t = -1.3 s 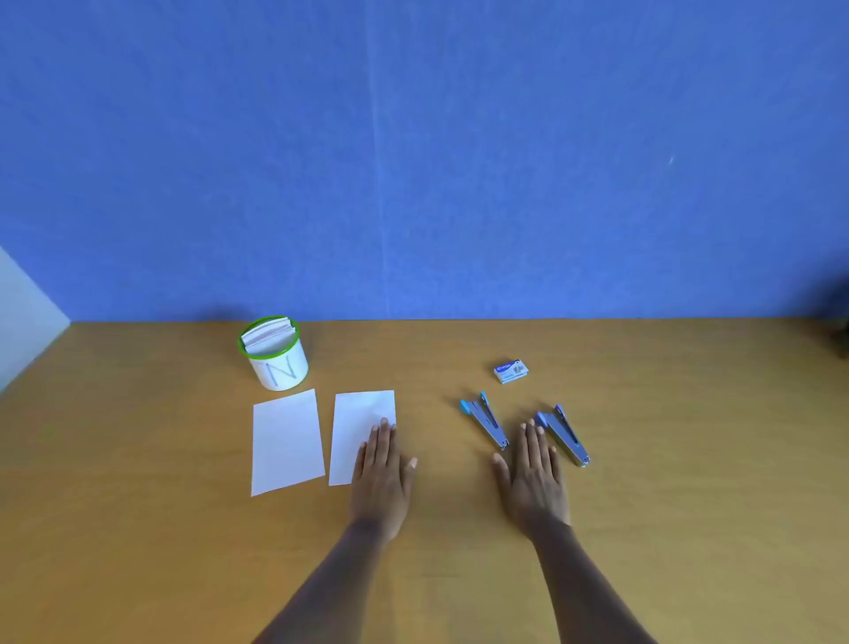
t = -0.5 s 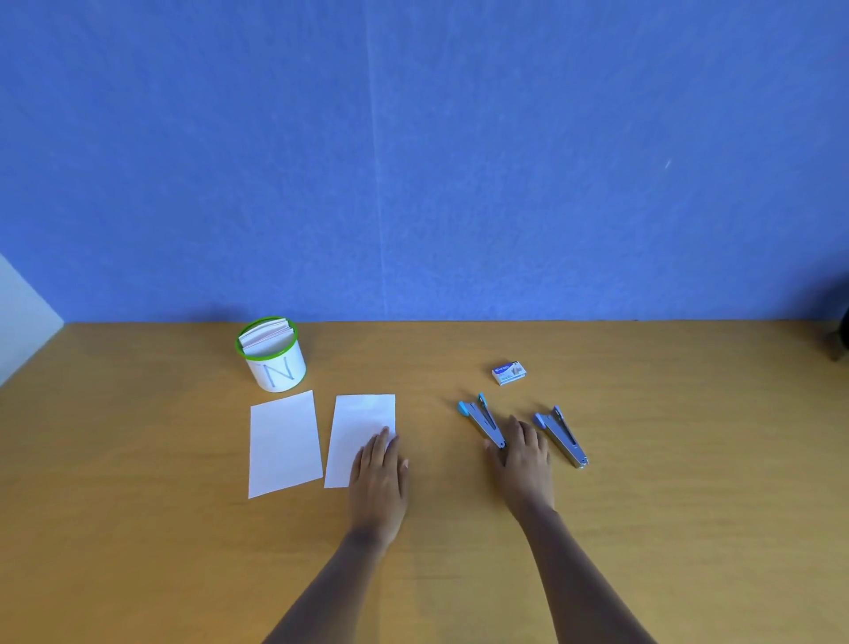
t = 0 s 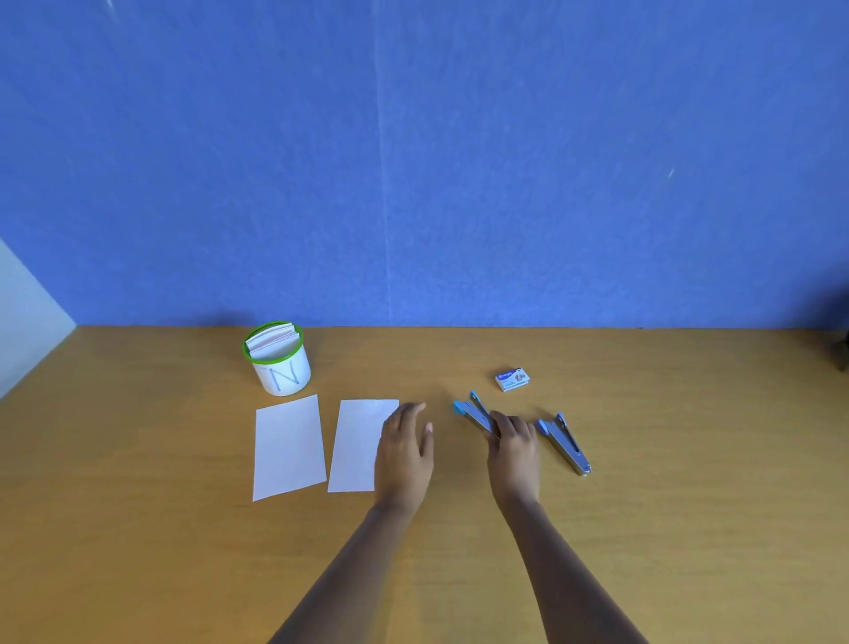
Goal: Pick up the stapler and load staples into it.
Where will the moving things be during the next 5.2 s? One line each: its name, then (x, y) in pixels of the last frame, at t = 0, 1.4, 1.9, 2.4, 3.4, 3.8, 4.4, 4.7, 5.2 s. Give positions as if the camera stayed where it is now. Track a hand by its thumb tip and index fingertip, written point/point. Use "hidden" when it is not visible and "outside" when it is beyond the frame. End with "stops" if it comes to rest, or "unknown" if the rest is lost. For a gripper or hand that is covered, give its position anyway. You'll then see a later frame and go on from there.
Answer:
metal stapler with light blue tips: (480, 418) (438, 401) (466, 368) (480, 377) (444, 391) (438, 390) stops
left hand: (430, 424)/(422, 404) (435, 384)/(436, 381) (464, 370)/(462, 365) (446, 385)/(440, 375) (449, 364)/(458, 379) (444, 362)/(455, 376) (438, 367)/(447, 376) (442, 366)/(452, 376) (433, 361)/(444, 374)
right hand: (497, 433)/(493, 414) (447, 381)/(446, 380) (481, 360)/(469, 372) (528, 355)/(507, 349) (457, 347)/(453, 340) (449, 346)/(446, 339) (442, 365)/(448, 372) (446, 367)/(445, 365) (442, 359)/(443, 364)

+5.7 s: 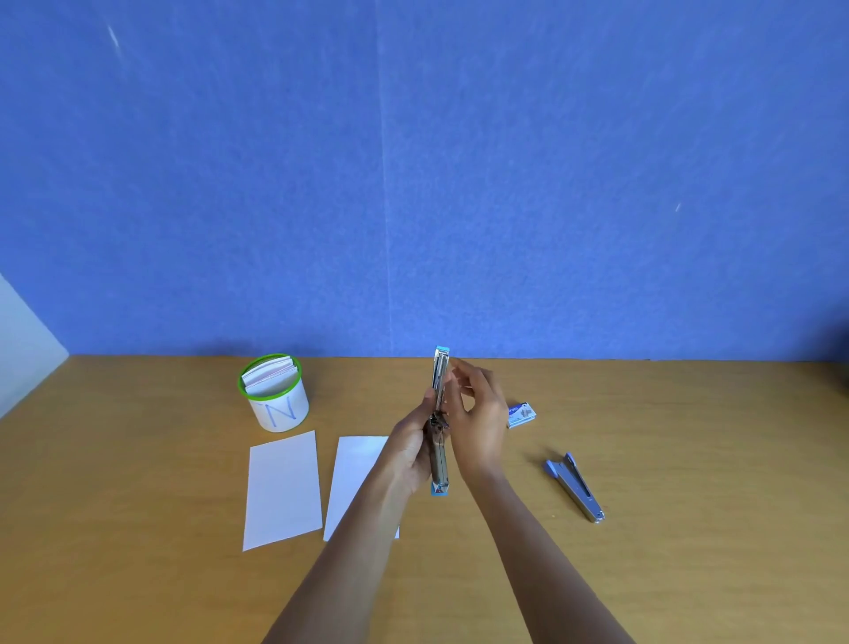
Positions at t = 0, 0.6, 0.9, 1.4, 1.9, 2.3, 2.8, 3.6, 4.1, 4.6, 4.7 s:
metal stapler with light blue tips: (438, 422) (439, 420) (452, 392) (433, 424) (426, 435) (430, 435) (437, 433) (436, 436) (435, 457) (425, 464) (425, 464)
left hand: (437, 389)/(455, 398) (439, 387)/(458, 396) (446, 390)/(454, 400) (431, 392)/(442, 407) (420, 401)/(437, 413) (431, 399)/(443, 414) (439, 397)/(456, 415) (438, 447)/(433, 433) (430, 458)/(431, 445) (442, 403)/(454, 410) (441, 402)/(449, 408)
right hand: (449, 375)/(447, 363) (456, 379)/(450, 363) (448, 400)/(437, 398) (448, 410)/(444, 399) (430, 406)/(433, 404) (440, 398)/(435, 391) (458, 379)/(452, 377) (468, 418)/(454, 400) (453, 403)/(445, 400) (448, 399)/(437, 392) (445, 399)/(432, 391)

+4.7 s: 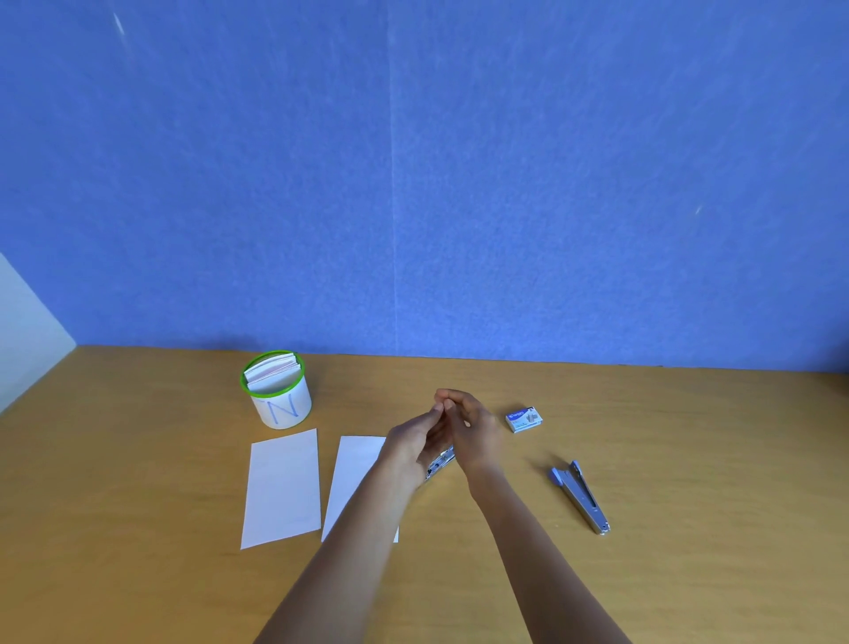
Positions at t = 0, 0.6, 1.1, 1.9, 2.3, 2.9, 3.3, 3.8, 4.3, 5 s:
small blue and white staple box: (524, 420) (524, 420) (524, 420) (520, 419) (519, 417) (434, 397) (431, 403) (436, 408) (436, 419) (427, 423)
left hand: (444, 406)/(453, 411) (321, 365)/(325, 360) (272, 376)/(277, 374) (324, 371)/(326, 372) (374, 393)/(375, 391) (420, 382)/(434, 399) (428, 389)/(444, 397) (432, 402)/(444, 392) (455, 428)/(449, 399) (451, 426)/(449, 403)
right hand: (449, 403)/(436, 394) (491, 416)/(481, 403) (498, 423)/(488, 412) (526, 424)/(535, 403) (512, 420)/(531, 411) (435, 421)/(434, 375) (430, 422)/(437, 380) (444, 409)/(455, 376) (479, 400)/(468, 387) (453, 412)/(449, 415)

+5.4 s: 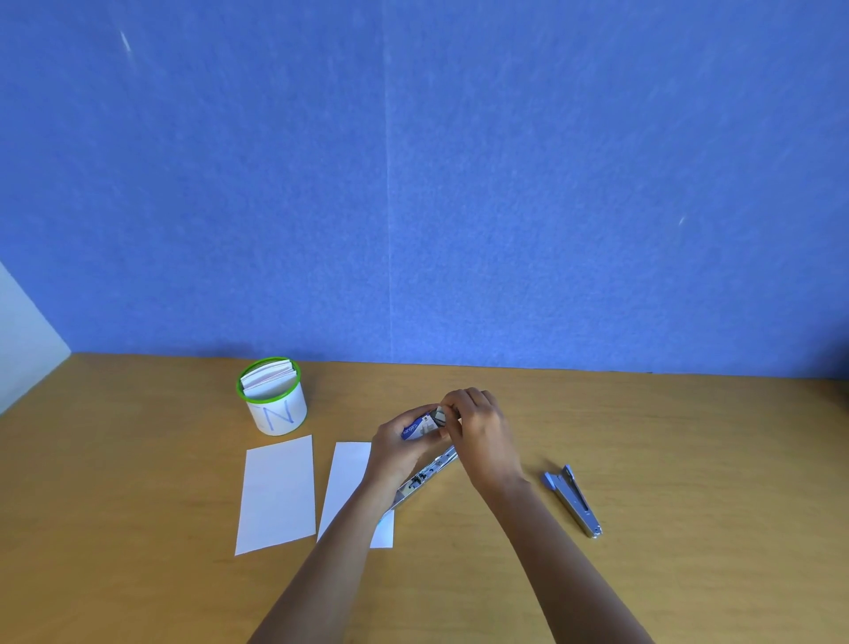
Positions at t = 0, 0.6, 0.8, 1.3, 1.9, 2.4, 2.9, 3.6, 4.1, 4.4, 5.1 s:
metal stapler with light blue tips: (418, 481) (418, 481) (418, 481) (418, 481) (418, 481) (418, 481) (418, 481) (418, 481) (433, 459) (433, 456) (434, 448)
small blue and white staple box: (423, 425) (423, 425) (423, 425) (424, 424) (425, 426) (424, 425) (436, 415) (535, 421) (534, 427) (540, 429) (540, 429)
left hand: (448, 429)/(443, 406) (449, 427)/(446, 408) (451, 427)/(446, 408) (449, 426)/(444, 405) (452, 430)/(443, 407) (452, 432)/(441, 404) (452, 438)/(440, 410) (435, 463)/(437, 441) (438, 476)/(437, 454) (433, 462)/(434, 457) (434, 448)/(439, 439)
right hand: (454, 413)/(449, 416) (450, 409)/(442, 408) (455, 418)/(444, 414) (459, 403)/(449, 393) (448, 413)/(443, 413) (442, 415)/(435, 420) (455, 410)/(454, 408) (552, 418)/(552, 418) (554, 416)/(549, 417) (500, 422)/(497, 424) (468, 446)/(464, 451)

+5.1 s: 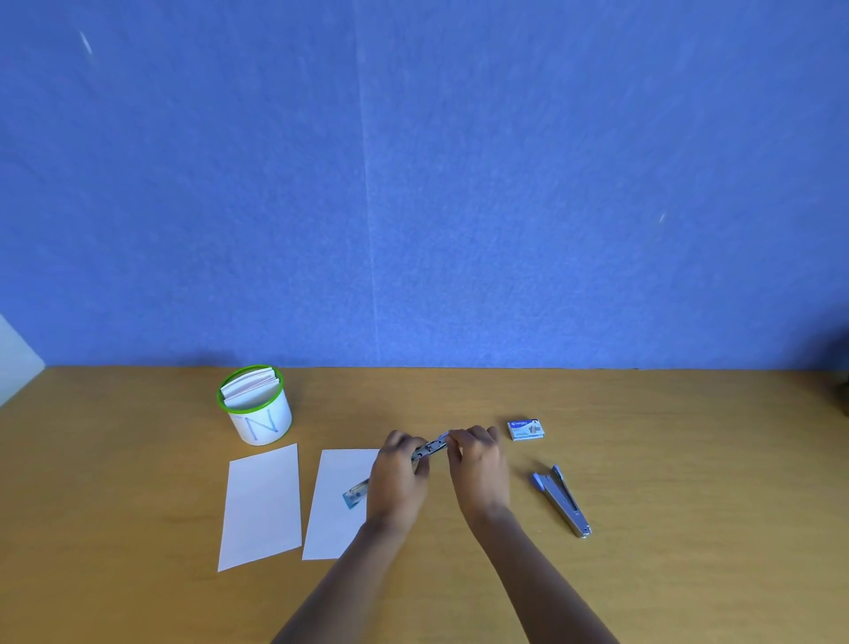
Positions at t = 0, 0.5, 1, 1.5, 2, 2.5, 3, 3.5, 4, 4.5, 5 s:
metal stapler with light blue tips: (418, 455) (417, 459) (405, 449) (406, 448) (406, 449) (407, 449) (407, 448) (404, 446) (350, 464) (404, 432) (396, 434)
left hand: (421, 453)/(426, 444) (421, 456)/(431, 448) (418, 446)/(422, 433) (423, 447)/(427, 432) (428, 453)/(429, 435) (432, 451)/(434, 433) (434, 451)/(435, 434) (431, 451)/(433, 437) (398, 438)/(401, 445) (410, 430)/(415, 421) (412, 428)/(416, 411)
right hand: (456, 450)/(451, 455) (441, 444)/(438, 445) (435, 435)/(434, 420) (443, 431)/(443, 424) (451, 442)/(441, 431) (443, 443)/(436, 433) (446, 444)/(439, 435) (444, 443)/(424, 432) (421, 446)/(419, 442) (422, 421)/(419, 419) (427, 419)/(424, 418)

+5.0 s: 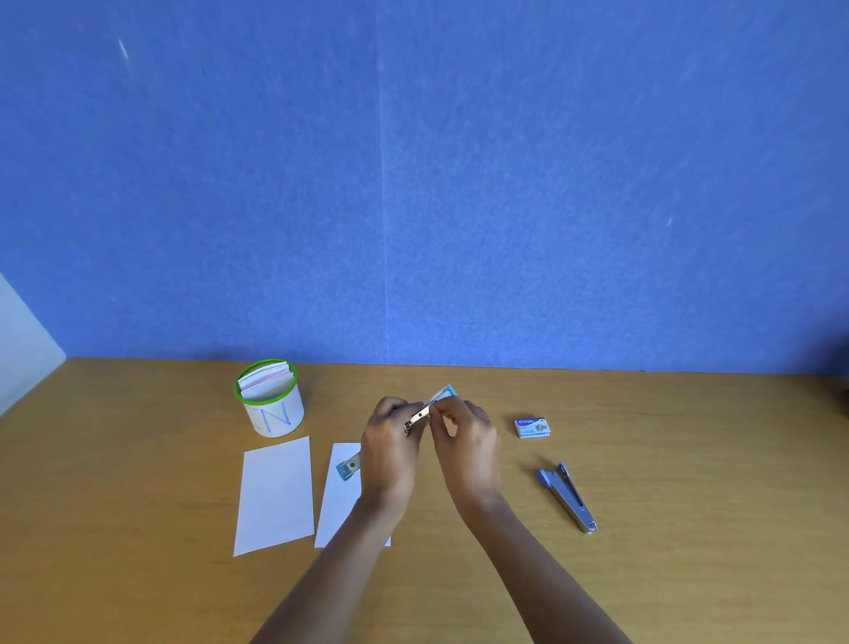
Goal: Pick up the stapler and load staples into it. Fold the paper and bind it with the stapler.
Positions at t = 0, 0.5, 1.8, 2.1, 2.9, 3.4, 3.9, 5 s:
metal stapler with light blue tips: (410, 424) (410, 425) (462, 419) (449, 424) (457, 427) (482, 440) (498, 464) (513, 481)
white sheet of paper: (349, 494) (349, 494) (349, 494) (349, 494) (349, 494) (349, 494) (368, 492) (427, 428)
left hand: (423, 421)/(427, 405) (424, 421)/(427, 404) (440, 442)/(446, 434) (442, 429)/(445, 436) (457, 437)/(449, 436) (415, 438)/(419, 442) (372, 477)/(332, 453) (400, 438)/(393, 432)
right hand: (438, 413)/(435, 412) (442, 443)/(436, 411) (462, 426)/(467, 411) (467, 401)/(447, 405) (470, 406)/(450, 408) (482, 412)/(468, 421) (494, 468)/(508, 450) (449, 446)/(441, 442)

